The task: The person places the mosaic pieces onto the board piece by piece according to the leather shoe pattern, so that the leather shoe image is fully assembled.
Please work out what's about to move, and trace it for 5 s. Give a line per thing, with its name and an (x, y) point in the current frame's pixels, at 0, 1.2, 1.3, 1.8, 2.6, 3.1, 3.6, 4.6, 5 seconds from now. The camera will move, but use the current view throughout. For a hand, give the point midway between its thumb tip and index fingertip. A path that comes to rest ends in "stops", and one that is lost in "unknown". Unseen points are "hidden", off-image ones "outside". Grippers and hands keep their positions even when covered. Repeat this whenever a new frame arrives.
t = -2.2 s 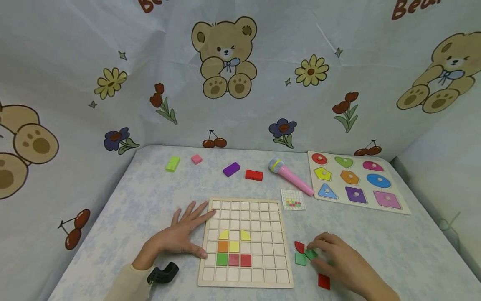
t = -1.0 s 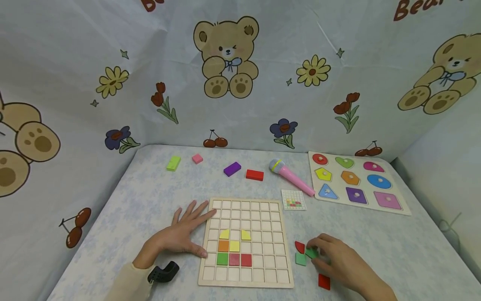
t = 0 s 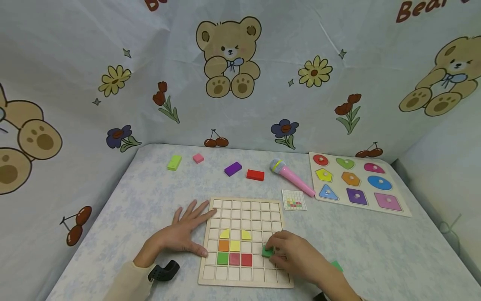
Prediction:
green square tile: (268, 252) (258, 261) stops
green square tile: (301, 259) (301, 259) (301, 259) (301, 259) (301, 259) (290, 259) (271, 261) stops
right hand: (272, 258) (264, 269) (265, 268) (291, 261) (302, 266) (291, 265) (272, 267) (284, 269) (309, 274)

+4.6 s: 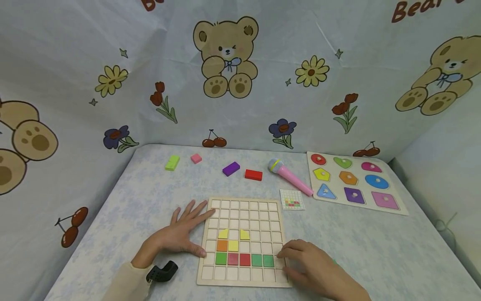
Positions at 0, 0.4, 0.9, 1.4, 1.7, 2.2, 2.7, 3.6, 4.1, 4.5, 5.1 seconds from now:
green square tile: (334, 266) (334, 266) (334, 266) (334, 263) (328, 259) (292, 247) (250, 247) (243, 247) stops
right hand: (282, 268) (307, 273) (329, 276) (334, 272) (329, 267) (294, 253) (254, 253) (247, 255) (247, 251) (269, 256) (312, 276)

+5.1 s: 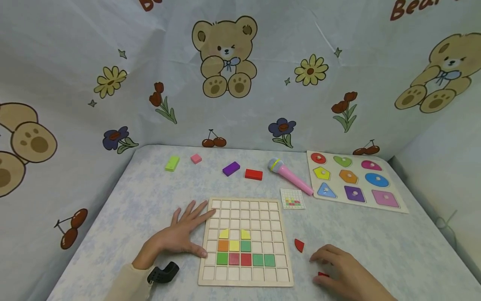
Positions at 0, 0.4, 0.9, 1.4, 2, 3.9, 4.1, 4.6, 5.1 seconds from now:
red square tile: (323, 275) (324, 277) (311, 263) (282, 251) (258, 248) stops
red quarter-circle tile: (299, 245) (299, 245) (299, 245) hidden hidden (297, 244) (296, 243) (289, 241) hidden
right hand: (314, 275) (322, 283) (311, 272) (282, 256) (258, 254) (300, 251) (297, 249) (290, 244) unknown

